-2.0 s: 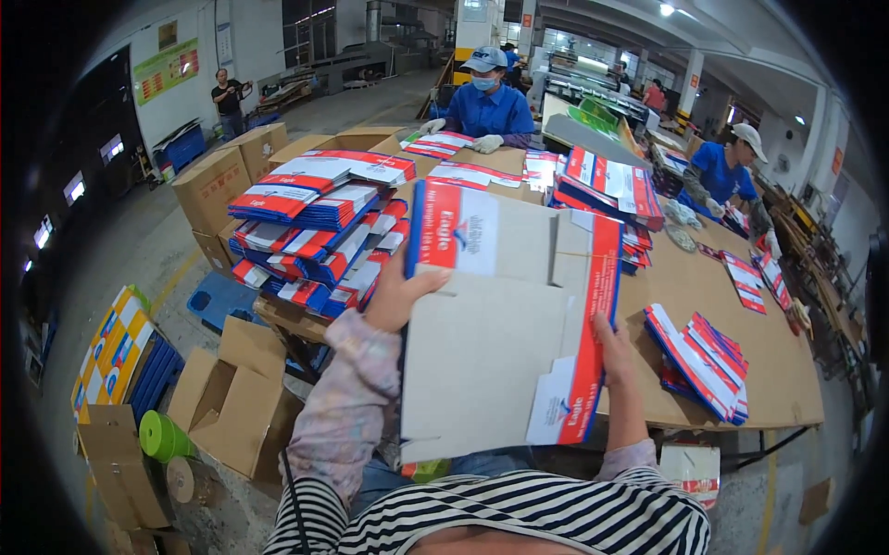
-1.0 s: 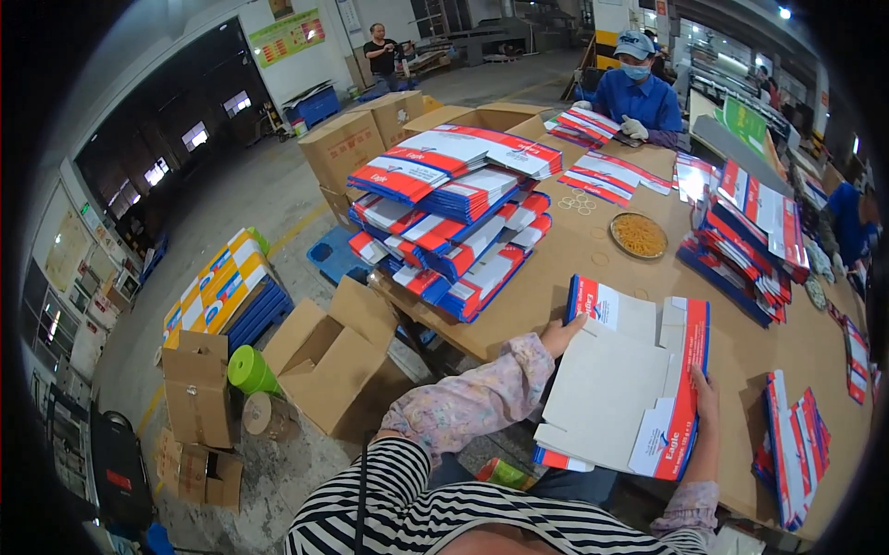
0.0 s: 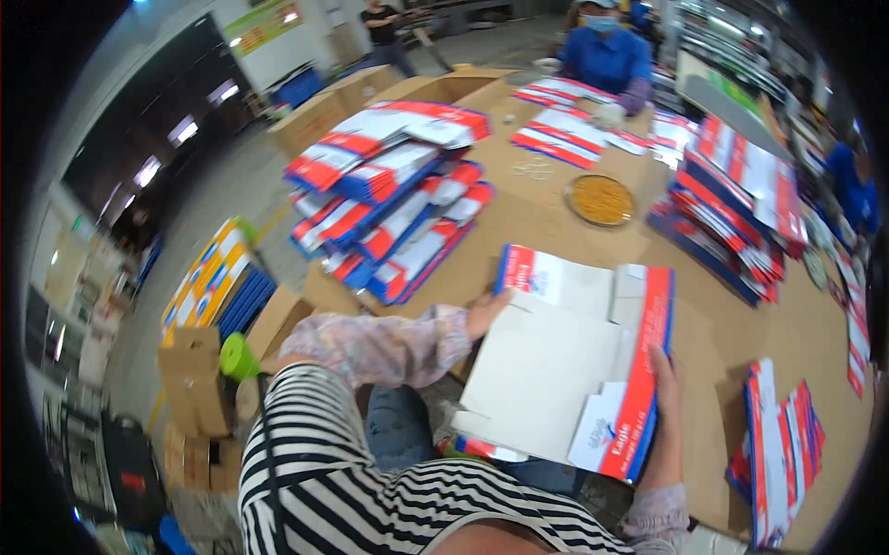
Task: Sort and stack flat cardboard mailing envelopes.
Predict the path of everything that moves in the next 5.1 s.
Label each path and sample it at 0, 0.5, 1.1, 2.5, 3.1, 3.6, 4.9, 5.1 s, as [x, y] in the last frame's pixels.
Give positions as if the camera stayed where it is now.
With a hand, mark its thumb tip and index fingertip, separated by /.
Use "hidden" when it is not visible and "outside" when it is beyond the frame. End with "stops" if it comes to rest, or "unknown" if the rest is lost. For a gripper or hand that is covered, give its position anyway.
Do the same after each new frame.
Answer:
stack of red, white and blue flat cartons: [569, 364] [576, 363] [549, 416] [590, 385] [558, 425] stops
bundle of red, white and blue flat cartons: hidden hidden hidden [732, 249] [638, 384] [634, 377] [621, 377] [621, 377]
thin rubber band: hidden hidden hidden [524, 377] [512, 382] [500, 388] stops
left hand: [514, 292]/[526, 304] [516, 288]/[527, 300] [501, 333]/[516, 351] [582, 453]/[604, 433] [537, 398]/[540, 372] [524, 372]/[526, 358] [481, 345]/[476, 344] [471, 331]/[467, 331]
right hand: [660, 349]/[653, 348] [664, 351]/[655, 353] [647, 445]/[640, 439] [728, 307]/[753, 247] [572, 430]/[591, 392] [574, 354]/[584, 339] [570, 345]/[577, 324] [569, 344]/[576, 324]

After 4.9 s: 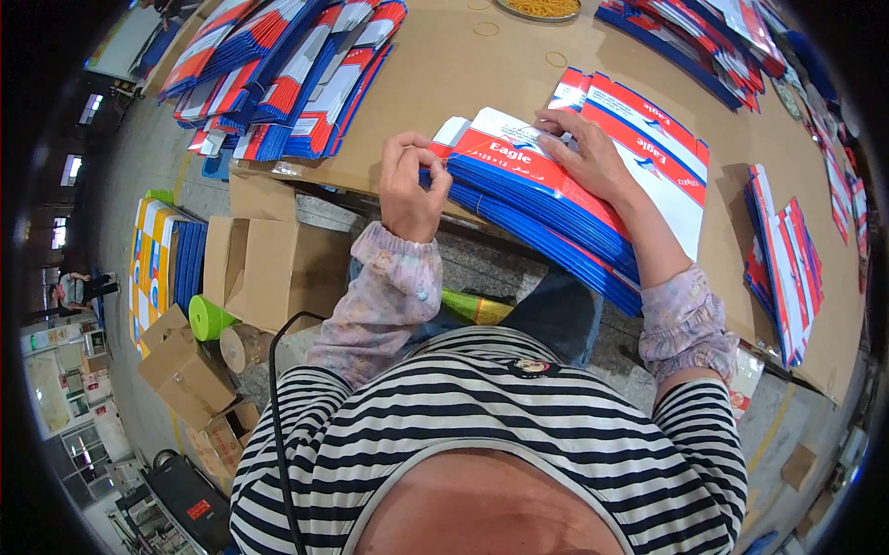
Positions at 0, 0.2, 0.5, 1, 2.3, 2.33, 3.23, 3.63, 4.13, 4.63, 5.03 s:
thin rubber band: [479, 204] [479, 204] [479, 204] [479, 206] [448, 184] [449, 186] [467, 188] [481, 191] [483, 194] [486, 196] [477, 207]
left hand: [437, 164]/[432, 164] [419, 156]/[415, 156] [392, 145]/[392, 146] [479, 215]/[464, 209] [428, 183]/[426, 174] [430, 184]/[426, 175] [468, 213]/[461, 196] [478, 210]/[475, 198] [486, 210]/[482, 207] [475, 215]/[473, 208] [470, 208]/[474, 202]
right hand: [543, 138]/[542, 116] [543, 137]/[542, 116] [547, 138]/[544, 115] [545, 137]/[542, 119] [503, 121]/[500, 111] [504, 122]/[501, 113] [554, 137]/[549, 119] [557, 132]/[551, 116] stops

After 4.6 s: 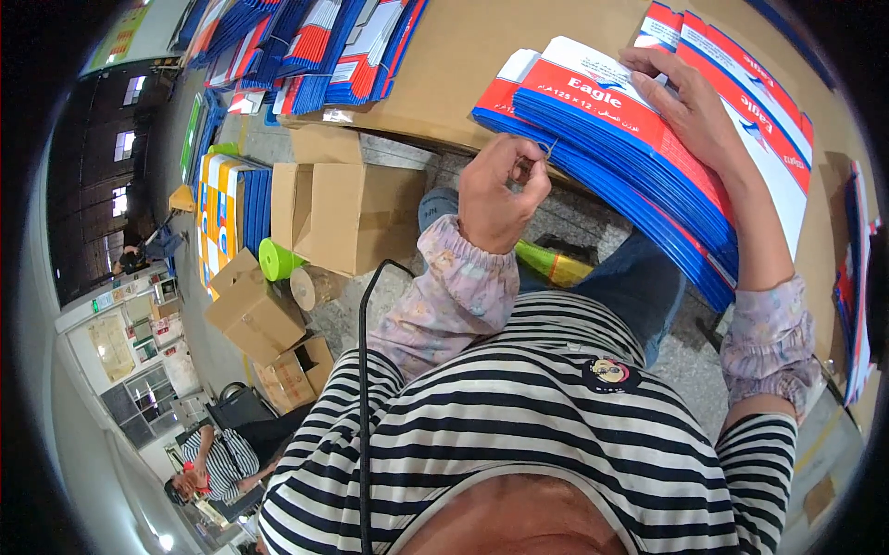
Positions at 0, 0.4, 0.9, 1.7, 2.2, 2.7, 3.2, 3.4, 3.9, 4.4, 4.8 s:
stack of red, white and blue flat cartons: [632, 201] [632, 201] [632, 201] [632, 201] [632, 201] [577, 175] [588, 162] [609, 163] [630, 168] stops
bundle of red, white and blue flat cartons: [688, 132] [688, 132] [688, 132] [688, 132] [646, 102] [645, 135] [639, 124] [660, 134] [674, 138] stops
thin rubber band: [549, 148] [541, 161] [565, 141] [451, 107] [451, 110] [451, 113] hidden hidden hidden hidden hidden
left hand: [540, 167]/[537, 160] [532, 159]/[537, 154] [568, 162]/[557, 160] [447, 114]/[450, 106] [470, 113]/[476, 112] [447, 112]/[457, 116] [423, 32]/[431, 36] outside outside outside [423, 200]/[448, 206]
right hand: [643, 79]/[632, 60] [640, 77]/[630, 55] [666, 67]/[654, 46] [616, 61]/[607, 31] [595, 196]/[591, 113] [606, 227]/[559, 143] [633, 246]/[580, 147] [621, 253]/[576, 191] [592, 239]/[559, 206] [599, 233]/[561, 199] [598, 234]/[560, 176]

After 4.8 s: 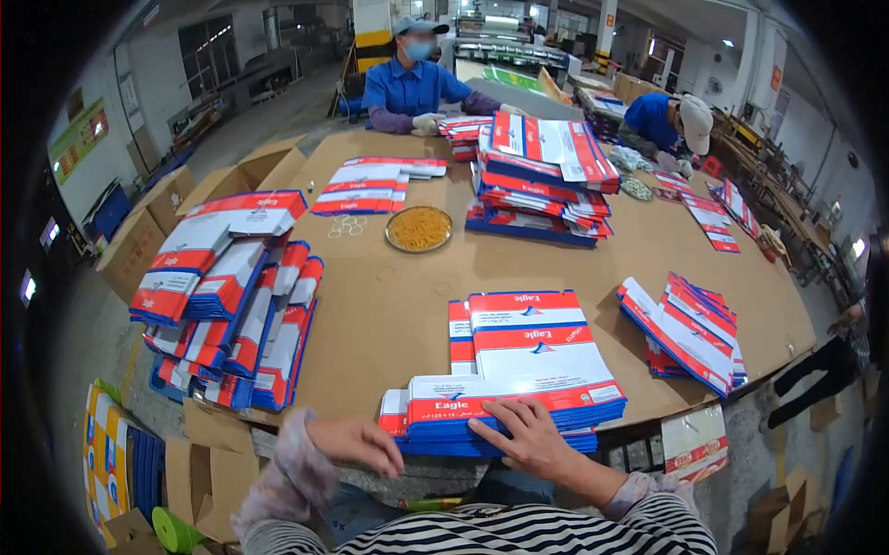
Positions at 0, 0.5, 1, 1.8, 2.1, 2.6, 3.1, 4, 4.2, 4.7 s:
stack of red, white and blue flat cartons: [511, 395] [490, 377] [448, 356] [449, 347] [449, 340] [453, 349] [460, 334] [456, 353] [463, 364] [463, 364]
left hand: [385, 466]/[401, 468] [422, 376]/[417, 362] [385, 352]/[369, 320] [415, 388]/[382, 346] [408, 383]/[371, 331] [427, 393]/[390, 333] [447, 359]/[421, 324] [410, 360]/[423, 353] [429, 393]/[434, 387] [390, 363]/[384, 345]
right hand: [506, 448]/[472, 422] [451, 423]/[431, 386] [451, 406]/[464, 337] [450, 386]/[495, 344] [453, 388]/[488, 308] [460, 375]/[493, 284] [422, 258]/[447, 254] [471, 417]/[452, 369] [485, 418]/[463, 373] [485, 418]/[463, 377]

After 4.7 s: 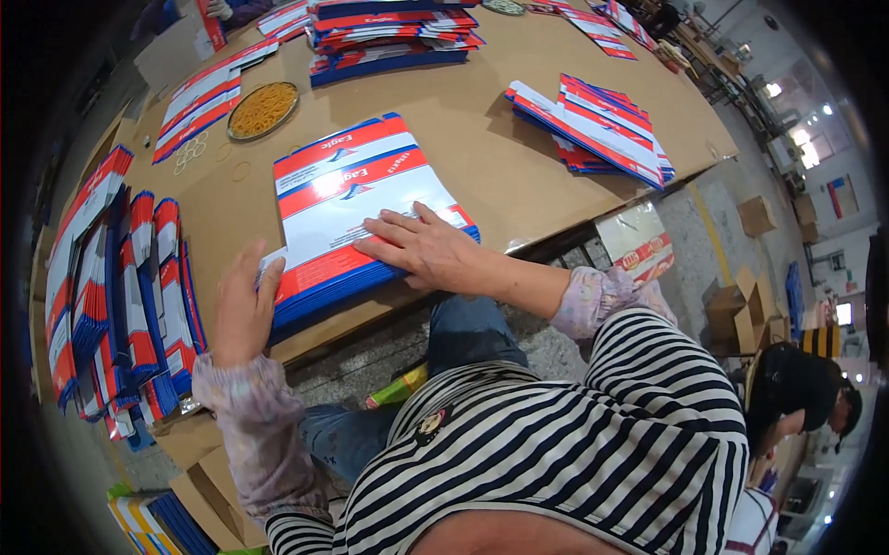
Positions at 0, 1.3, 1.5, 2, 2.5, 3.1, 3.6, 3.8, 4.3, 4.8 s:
thin batch of Eagle flat cartons: hidden hidden hidden [359, 207] [252, 178] stops
thin batch of Eagle flat cartons: hidden hidden hidden hidden hidden hidden hidden hidden [355, 159] [242, 182]
left hand: [277, 266]/[265, 248] [287, 256]/[276, 243] [278, 247]/[269, 243] [274, 250]/[266, 249] [331, 288]/[311, 277] [306, 260]/[289, 253] [287, 256]/[278, 243] [282, 254]/[274, 247] [260, 277]/[209, 271] [302, 261]/[296, 243]
right hand: [409, 278]/[364, 242] [392, 278]/[371, 227] [389, 277]/[374, 224] [392, 270]/[379, 231] [366, 158]/[321, 141] [360, 277]/[321, 218] [391, 289]/[368, 229] [386, 280]/[368, 230] [476, 153]/[436, 128] [290, 202]/[271, 175]

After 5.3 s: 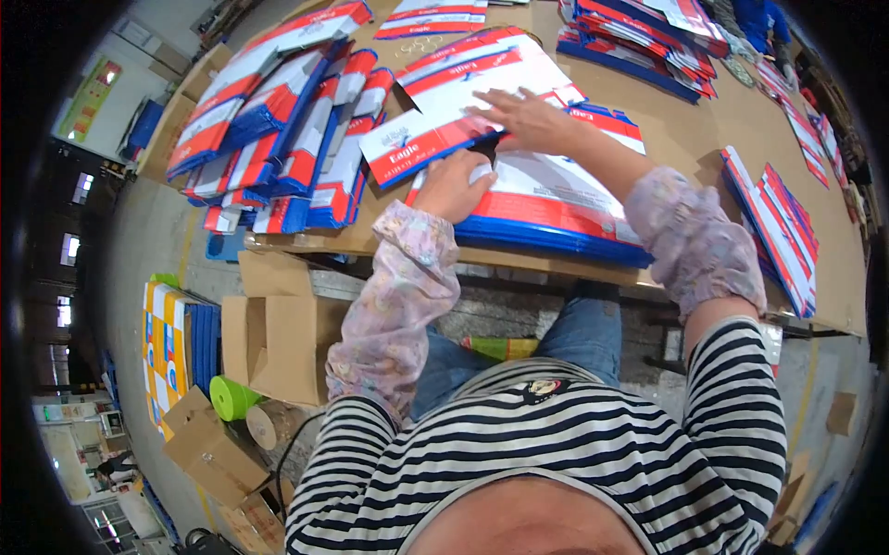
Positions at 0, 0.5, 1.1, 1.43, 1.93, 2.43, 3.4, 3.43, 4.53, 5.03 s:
thin batch of Eagle flat cartons: [472, 100] [486, 83] [495, 90] [495, 90] [495, 90] [495, 90] hidden hidden hidden hidden
thin batch of Eagle flat cartons: hidden hidden hidden hidden [555, 172] [524, 113] [486, 88] stops
left hand: [491, 178]/[483, 163] [483, 173]/[484, 158] [477, 170]/[478, 159] [479, 165]/[477, 161] [430, 173]/[414, 170] [452, 191]/[395, 148] [482, 169]/[484, 161] [480, 168]/[484, 161] [432, 229]/[418, 193] [427, 205]/[411, 167]
right hand: [498, 150]/[470, 110] [487, 116]/[475, 93] [555, 243]/[558, 191] [554, 236]/[557, 194] [555, 218]/[555, 200] [651, 169]/[612, 127] [567, 265]/[550, 195] [567, 263]/[552, 194] [561, 242]/[567, 216] [557, 220]/[561, 210]

